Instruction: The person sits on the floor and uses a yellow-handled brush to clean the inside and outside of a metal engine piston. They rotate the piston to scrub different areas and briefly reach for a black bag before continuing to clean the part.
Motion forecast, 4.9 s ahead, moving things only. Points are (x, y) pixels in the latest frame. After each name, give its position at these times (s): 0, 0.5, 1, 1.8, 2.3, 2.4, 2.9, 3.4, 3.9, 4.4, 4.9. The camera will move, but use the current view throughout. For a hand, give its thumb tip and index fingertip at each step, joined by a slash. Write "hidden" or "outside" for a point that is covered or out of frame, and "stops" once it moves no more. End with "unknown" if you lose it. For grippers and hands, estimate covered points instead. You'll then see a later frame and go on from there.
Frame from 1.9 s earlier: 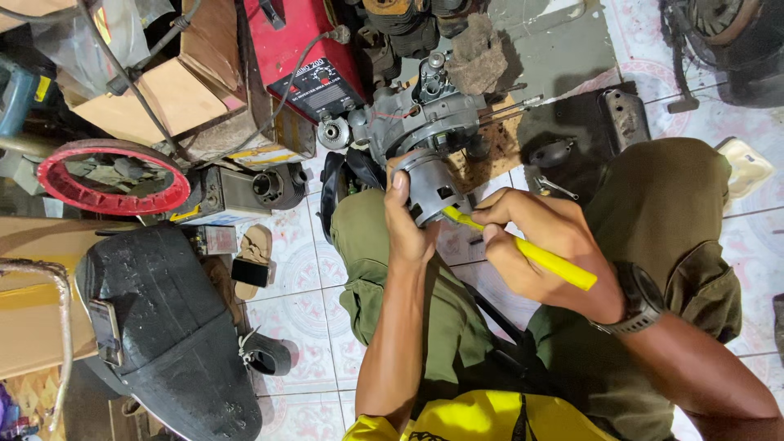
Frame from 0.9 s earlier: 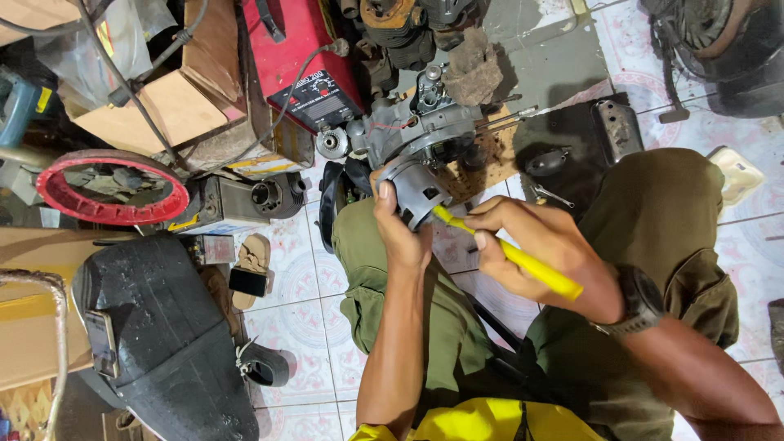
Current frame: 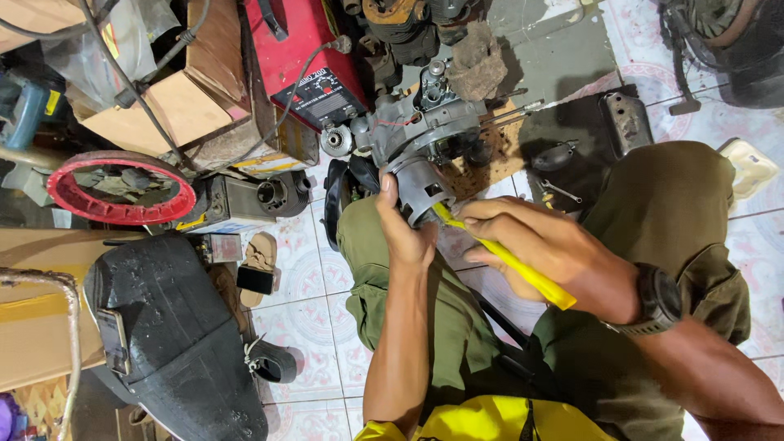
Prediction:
yellow-handled wire brush: (502, 254) (505, 265) (498, 271) (507, 259) (504, 262) (496, 269) (509, 251) (504, 257) (498, 259) (514, 246) (508, 254)
silver metal piston: (419, 190) (419, 193) (423, 195) (425, 192) (422, 189) (420, 189) (415, 191) (424, 188) (429, 183) (432, 186) (437, 184)
left hand: (388, 180)/(412, 161) (387, 181)/(427, 168) (395, 184)/(416, 168) (395, 183)/(410, 168) (387, 182)/(398, 167) (386, 184)/(399, 167) (381, 188)/(401, 165) (394, 180)/(399, 160) (397, 176)/(406, 162) (398, 179)/(407, 157) (412, 177)/(414, 158)
right hand: (487, 256)/(472, 237) (482, 256)/(481, 241) (465, 258)/(477, 246) (473, 253)/(471, 252) (479, 241)/(470, 246) (470, 248)/(465, 251) (469, 239)/(469, 241) (479, 247)/(473, 245) (470, 245)/(467, 249) (471, 240)/(475, 236) (490, 248)/(482, 243)

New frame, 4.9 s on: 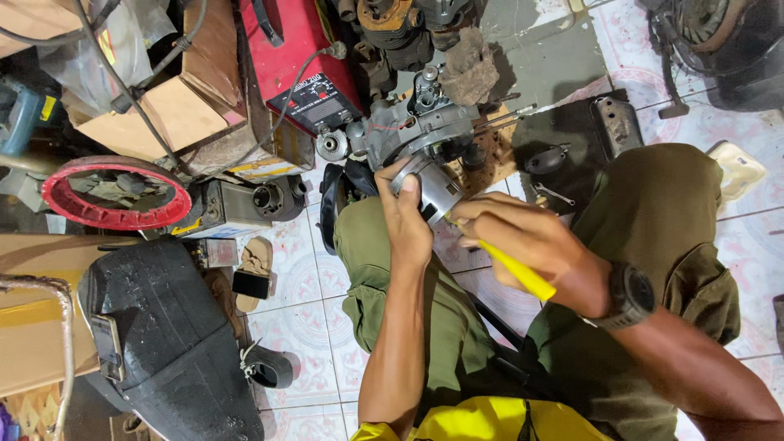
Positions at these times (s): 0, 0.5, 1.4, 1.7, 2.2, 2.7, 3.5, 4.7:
yellow-handled wire brush: (499, 255) (588, 206) (577, 230) (557, 231) (557, 236) (494, 249) (483, 255) (479, 266)
silver metal piston: (430, 187) (402, 190) (409, 187) (409, 184) (420, 187) (450, 186) (458, 185) (443, 186)
left hand: (405, 180)/(407, 162) (363, 183)/(404, 156) (368, 181)/(413, 157) (373, 173)/(417, 159) (386, 171)/(429, 163) (408, 166)/(456, 155) (414, 167)/(449, 150) (398, 171)/(430, 148)
right hand: (481, 249)/(473, 244) (536, 201)/(545, 197) (527, 216)/(530, 205) (508, 218)/(511, 205) (505, 219)/(512, 200) (462, 221)/(472, 211) (463, 233)/(471, 226) (451, 229)/(459, 229)

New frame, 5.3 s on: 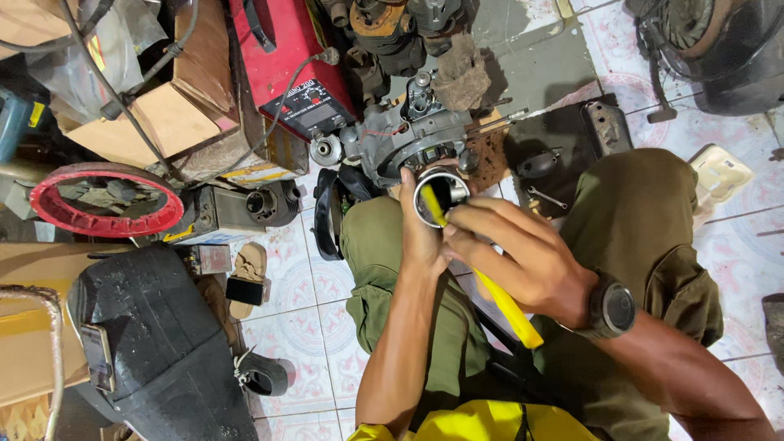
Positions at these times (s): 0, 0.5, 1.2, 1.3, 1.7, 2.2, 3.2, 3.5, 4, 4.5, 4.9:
yellow-handled wire brush: (480, 274) (475, 275) (498, 249) (493, 244) (526, 257) (494, 267) (567, 206) (546, 197) (558, 163) (569, 148) (597, 146)
silver metal piston: (441, 197) (444, 194) (446, 192) (445, 193) (443, 198) (449, 196) (436, 174) (437, 172) (439, 170) (437, 184) (392, 212)
left hand: (402, 169)/(448, 161) (401, 171)/(448, 163) (398, 176)/(426, 156) (405, 177)/(440, 161) (402, 169)/(456, 158) (411, 169)/(464, 169) (403, 175)/(406, 148) (410, 178)/(409, 161) (412, 167)/(437, 148) (441, 197)/(412, 161) (371, 219)/(383, 201)
right hand: (455, 248)/(450, 241) (456, 239)/(454, 241) (460, 224)/(464, 220) (453, 223)/(458, 215) (476, 233)/(478, 223) (470, 252)/(460, 238) (514, 183)/(515, 177) (536, 182)/(506, 168) (560, 153)/(550, 153) (598, 144)/(586, 142) (622, 147)/(627, 151)

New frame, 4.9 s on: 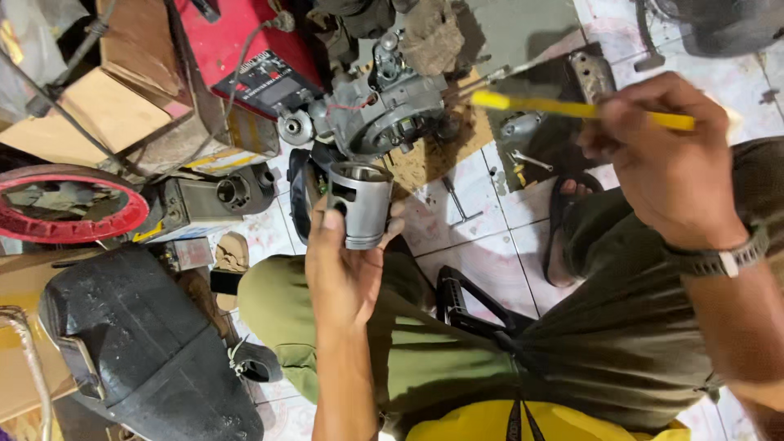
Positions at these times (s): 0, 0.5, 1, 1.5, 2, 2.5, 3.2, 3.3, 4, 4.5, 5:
yellow-handled wire brush: (583, 110) (497, 161) (487, 178) (466, 162) (513, 101) (508, 163) (475, 181) (475, 189) (464, 226) (460, 230) (482, 219)
silver metal piston: (359, 205) (385, 171) (372, 177) (364, 198) (364, 205) (411, 182) (414, 185) (411, 185) (411, 189) (411, 188) (419, 190)
steel piston pin: (499, 183) (499, 183) (491, 177) (480, 168) (464, 156) (462, 172) (451, 175) (453, 178) (453, 188) (451, 190) (454, 199)
left hand: (335, 216)/(349, 191) (367, 186)/(373, 172) (353, 196)/(384, 183) (335, 201)/(379, 181) (345, 202)/(377, 178) (378, 186)/(411, 172) (390, 186)/(417, 174) (389, 186)/(414, 172) (391, 193)/(408, 174) (388, 195)/(403, 166) (400, 204)/(414, 169)
right hand: (610, 110)/(616, 114) (507, 166)/(512, 167) (495, 183)/(496, 173) (457, 169)/(464, 167) (491, 142)/(468, 134) (480, 181)/(469, 161) (464, 193)/(450, 170) (471, 193)/(458, 171) (474, 195)/(458, 187) (467, 207)/(453, 190) (475, 207)/(472, 210)

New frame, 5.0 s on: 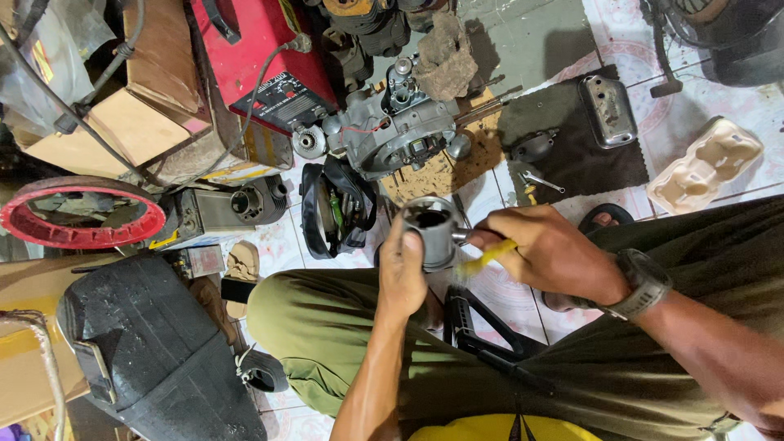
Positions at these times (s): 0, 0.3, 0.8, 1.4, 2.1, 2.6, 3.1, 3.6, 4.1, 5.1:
yellow-handled wire brush: (492, 254) (486, 236) (509, 176) (524, 151) (557, 121) (519, 108) (479, 152) (421, 197) (422, 201) (429, 193)
silver metal piston: (430, 234) (439, 228) (479, 210) (495, 197) (501, 208) (490, 205) stops
steel piston pin: (464, 235) (477, 226) (497, 201) (506, 189) hidden hidden hidden hidden hidden hidden
round silver metal gear: (309, 141) (309, 141) (309, 141) (309, 141) (309, 141) (309, 141) (361, 117) (343, 140) (317, 150) (320, 148)
left hand: (410, 237)/(426, 198) (417, 226)/(421, 203) (462, 202)/(481, 210) (476, 175)/(493, 197) (486, 197)/(490, 212) (482, 193)/(479, 195) (378, 138)/(376, 125) (347, 147)/(349, 129) (321, 156)/(317, 144) (322, 160)/(323, 153)
right hand: (485, 241)/(482, 244) (486, 238)/(472, 222) (503, 183)/(514, 211) (522, 164)/(530, 181) (562, 135)/(567, 140) (526, 114)/(537, 120) (468, 163)/(477, 170) (412, 201)/(409, 201) (419, 206)/(409, 204) (421, 199)/(414, 200)

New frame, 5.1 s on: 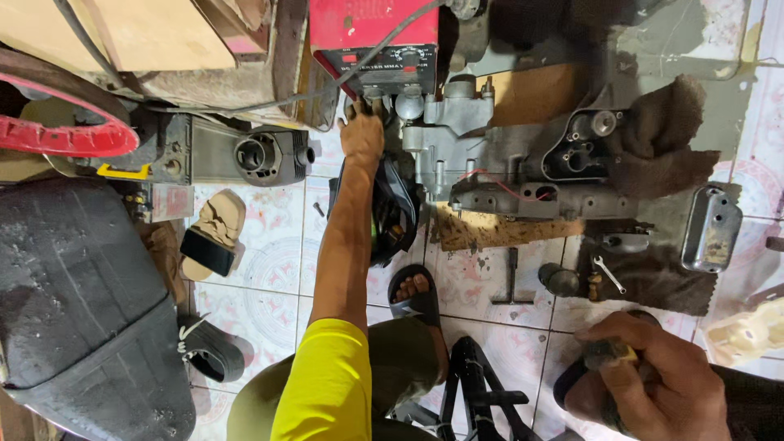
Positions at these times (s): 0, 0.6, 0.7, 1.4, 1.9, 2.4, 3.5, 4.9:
yellow-handled wire brush: (622, 355) (615, 351) (613, 353) (615, 358) (624, 358) (623, 354) (639, 366) outside
silver metal piston: (409, 104) (409, 104) (409, 104) (409, 104) (417, 106) (415, 108) (437, 132) hidden
round silver metal gear: (371, 108) hidden hidden hidden hidden hidden hidden (716, 385)
left hand: (374, 130)/(376, 120) (387, 121)/(392, 107) (392, 124)/(392, 127) (396, 118)/(410, 105) (399, 113)/(408, 102) (390, 124)/(398, 95) (399, 143)/(390, 112) outside/(663, 396)
right hand: (606, 357)/(581, 340) (601, 353)/(578, 337) (603, 357)/(578, 337) (610, 363)/(575, 343) (620, 370)/(585, 348) (617, 359)/(591, 343) (635, 375)/(626, 351) outside

